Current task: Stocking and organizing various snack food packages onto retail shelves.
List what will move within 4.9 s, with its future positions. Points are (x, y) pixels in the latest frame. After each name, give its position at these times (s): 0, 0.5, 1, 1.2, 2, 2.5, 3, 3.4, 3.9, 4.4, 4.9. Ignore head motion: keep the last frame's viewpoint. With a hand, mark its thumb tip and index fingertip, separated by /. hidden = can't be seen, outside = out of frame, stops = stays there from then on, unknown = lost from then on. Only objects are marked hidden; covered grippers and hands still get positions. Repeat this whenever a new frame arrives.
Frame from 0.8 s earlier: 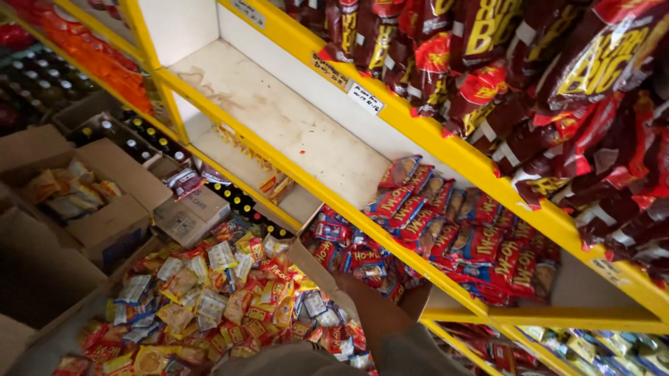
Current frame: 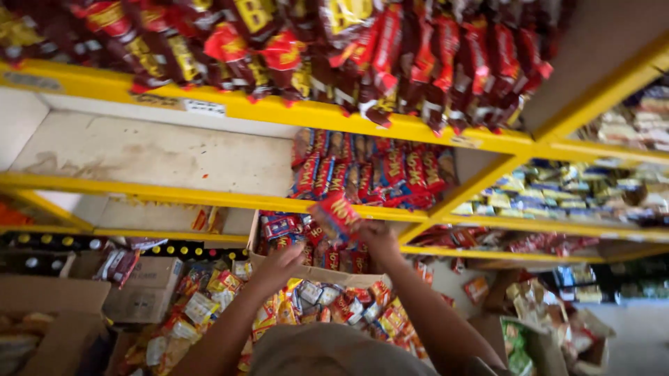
red Ho-Mi noodle packet: (337, 218) (370, 192) (370, 178) (369, 175) (368, 185) (382, 182) hidden hidden hidden hidden hidden
mint green plastic chair: hidden hidden hidden hidden outside outside (538, 348) (528, 370) (495, 374) outside outside
left hand: (302, 257)/(301, 242) (357, 188)/(358, 188) (360, 197)/(361, 178) (362, 205)/(358, 182) (363, 207)/(358, 181) (322, 246)/(324, 239) (287, 304)/(287, 304) (296, 304)/(295, 304) (314, 294)/(313, 293) (310, 295)/(308, 293) (309, 290)/(306, 289)
right hand: (359, 230)/(356, 229) (380, 206)/(392, 208) (373, 192)/(382, 179) (368, 196)/(379, 178) (365, 207)/(379, 180) (449, 295)/(450, 286) outside outside outside outside outside

